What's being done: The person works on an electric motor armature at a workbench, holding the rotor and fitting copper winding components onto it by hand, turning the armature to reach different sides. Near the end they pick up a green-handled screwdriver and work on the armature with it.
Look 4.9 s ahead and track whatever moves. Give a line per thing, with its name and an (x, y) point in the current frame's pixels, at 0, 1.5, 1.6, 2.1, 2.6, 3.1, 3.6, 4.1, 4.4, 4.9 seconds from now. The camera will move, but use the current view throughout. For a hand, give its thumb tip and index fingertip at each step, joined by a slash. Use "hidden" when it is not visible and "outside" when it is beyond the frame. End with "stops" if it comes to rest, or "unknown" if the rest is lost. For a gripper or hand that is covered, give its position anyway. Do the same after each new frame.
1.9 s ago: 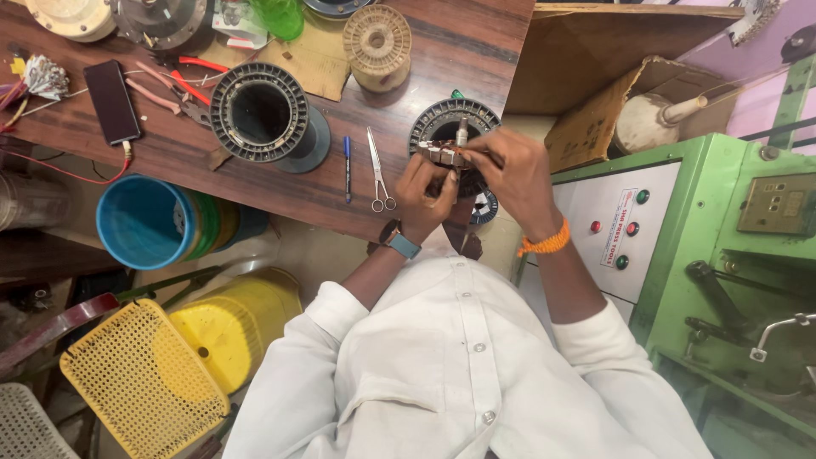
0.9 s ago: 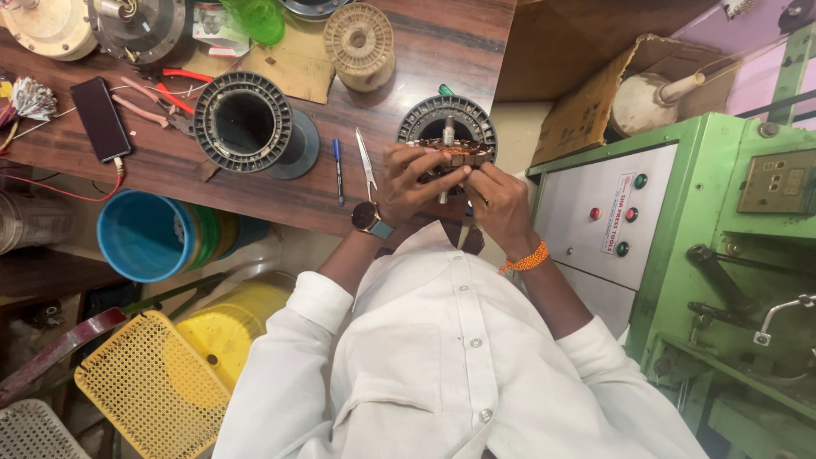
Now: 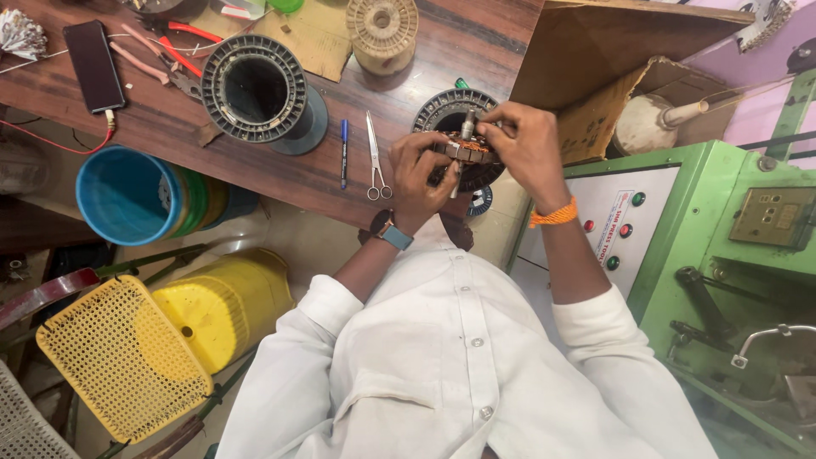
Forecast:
left hand: (456, 163)/(447, 162) (456, 163)/(449, 164) (457, 161)/(451, 160) (470, 172)/(476, 145) (463, 182)/(477, 173) (454, 167)/(447, 165) (459, 163)/(452, 164) (463, 168)/(478, 150) (461, 173)/(480, 166) (458, 172)/(451, 170)
right hand: (482, 128)/(485, 123) (471, 126)/(475, 121) (485, 128)/(487, 123) (508, 154)/(512, 153) (469, 181)/(478, 185) (474, 148)/(480, 140) (490, 127)/(493, 129) (510, 171)/(510, 165) (483, 186)/(482, 183) (478, 161)/(482, 155)

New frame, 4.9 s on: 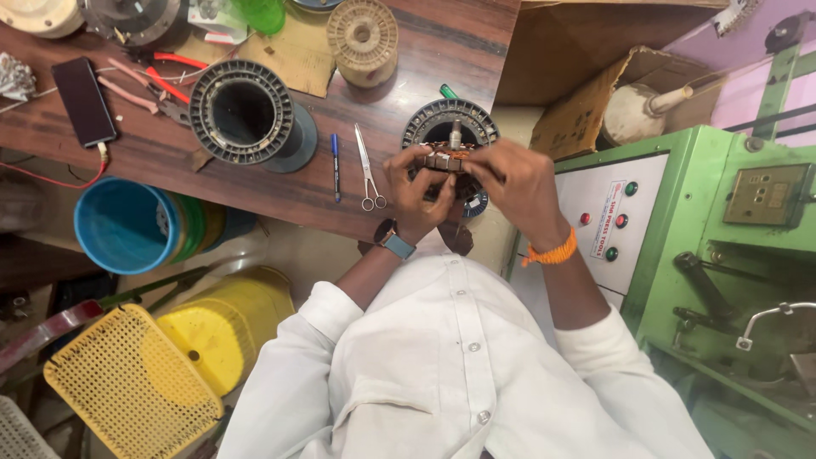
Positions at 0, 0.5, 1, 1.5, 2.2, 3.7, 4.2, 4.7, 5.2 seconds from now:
left hand: (450, 178)/(443, 177) (462, 180)/(454, 159) (460, 172)/(468, 151) (452, 177)/(443, 174) (465, 202)/(465, 165) (434, 172)/(426, 174) (453, 177)/(463, 154) (452, 187)/(460, 179) (435, 175)/(427, 175)
right hand: (468, 167)/(472, 161) (488, 149)/(490, 144) (470, 186)/(473, 179) (469, 189)/(475, 182) (500, 166)/(503, 157) (454, 134)/(457, 127) (485, 166)/(485, 158) (457, 188)/(460, 184) (451, 145)/(455, 137)

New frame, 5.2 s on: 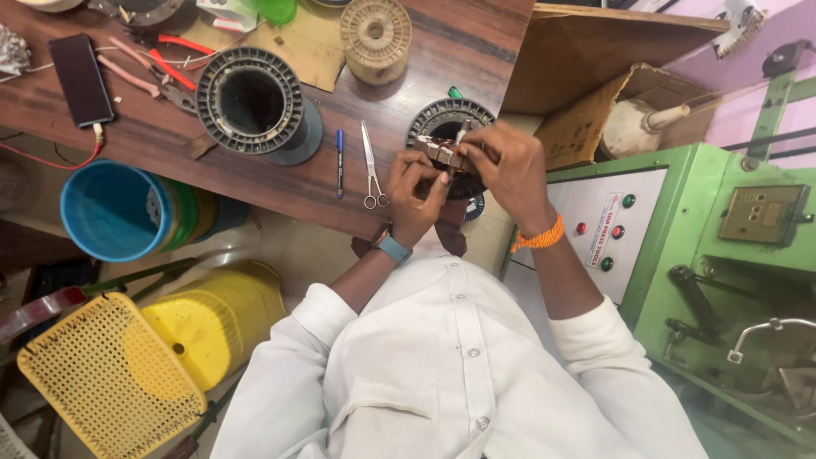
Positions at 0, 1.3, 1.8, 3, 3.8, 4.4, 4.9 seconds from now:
left hand: (445, 175)/(436, 175) (448, 174)/(441, 174) (457, 178)/(457, 159) (436, 171)/(428, 174) (463, 180)/(470, 154) (459, 202)/(466, 192) (445, 176)/(436, 178)
right hand: (464, 146)/(468, 138) (471, 172)/(477, 166) (495, 162)/(499, 154) (463, 143)/(465, 133) (476, 186)/(480, 180) (459, 213)/(463, 206) (459, 145)/(464, 136)

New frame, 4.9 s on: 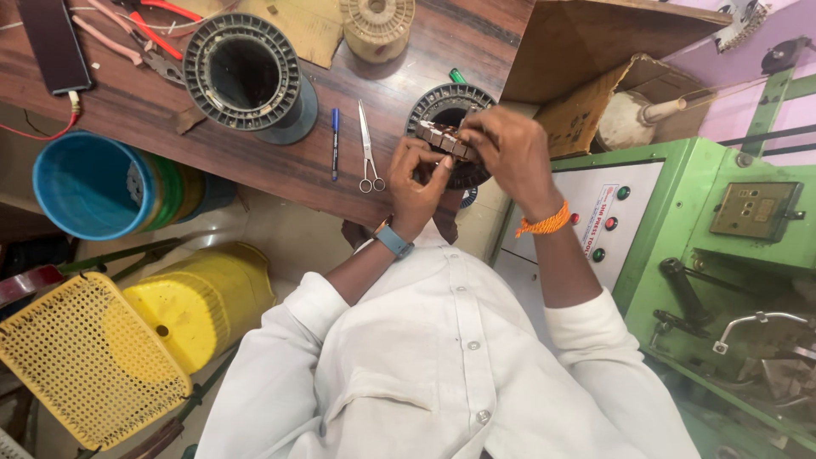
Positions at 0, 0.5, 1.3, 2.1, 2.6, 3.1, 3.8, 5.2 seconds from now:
left hand: (446, 161)/(437, 163) (464, 176)/(473, 155) (454, 168)/(450, 161) (457, 169)/(461, 152) (461, 179)/(467, 171) (449, 165)/(442, 164) (461, 195)/(467, 149) (452, 173)/(460, 150)
right hand: (464, 130)/(469, 120) (488, 167)/(492, 159) (461, 155)/(471, 148) (482, 162)/(487, 154) (469, 187)/(474, 182) (457, 141)/(465, 134) (480, 176)/(485, 167) (489, 156)/(495, 147)

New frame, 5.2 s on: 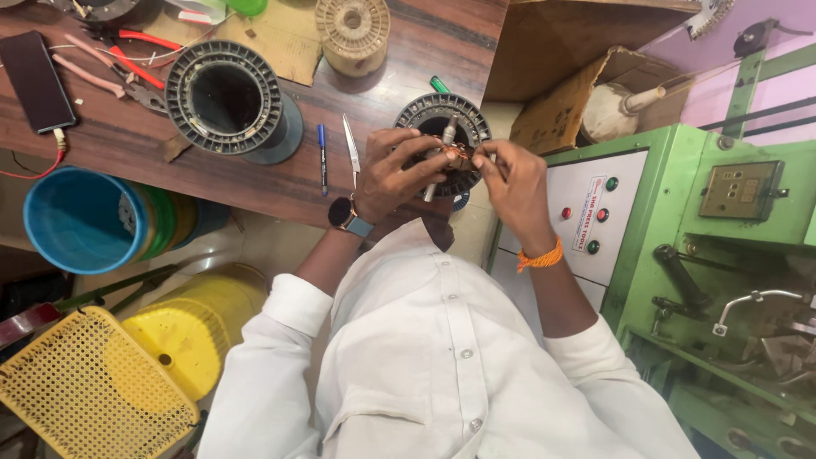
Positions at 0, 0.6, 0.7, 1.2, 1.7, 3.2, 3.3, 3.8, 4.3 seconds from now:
left hand: (442, 179)/(448, 156) (454, 198)/(460, 164) (452, 205)/(459, 168) (439, 168)/(428, 164) (431, 169)/(425, 163) (429, 166)/(422, 166) (430, 164)/(423, 165) (441, 167)/(437, 152) (444, 172)/(456, 149)
right hand: (477, 159)/(481, 151) (453, 179)/(455, 167) (450, 184)/(452, 176) (452, 156)/(457, 150) (459, 138)/(465, 130) (458, 128)/(461, 127) (463, 126)/(465, 125) (489, 134)/(487, 132) (477, 195)/(473, 186)

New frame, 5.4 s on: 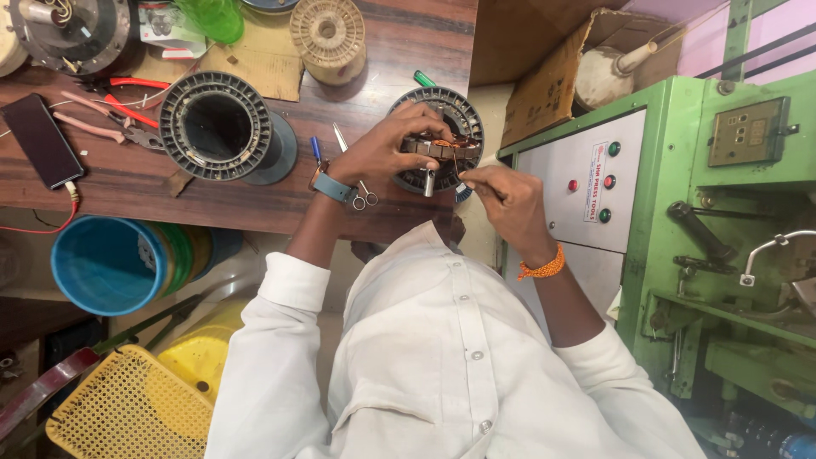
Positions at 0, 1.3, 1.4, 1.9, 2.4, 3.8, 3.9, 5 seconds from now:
left hand: (438, 175)/(449, 139) (438, 161)/(429, 163) (441, 160)/(430, 159) (451, 171)/(460, 156) (442, 164)/(432, 163) (451, 162)/(459, 142) (443, 164)/(456, 147) (436, 157)/(434, 165)
right hand: (473, 183)/(465, 174) (463, 123)/(463, 122) (474, 121)/(476, 122) (464, 172)/(462, 161) (463, 164)/(465, 159) (460, 176)/(464, 173) (456, 178)/(454, 174) (448, 131)/(452, 129)

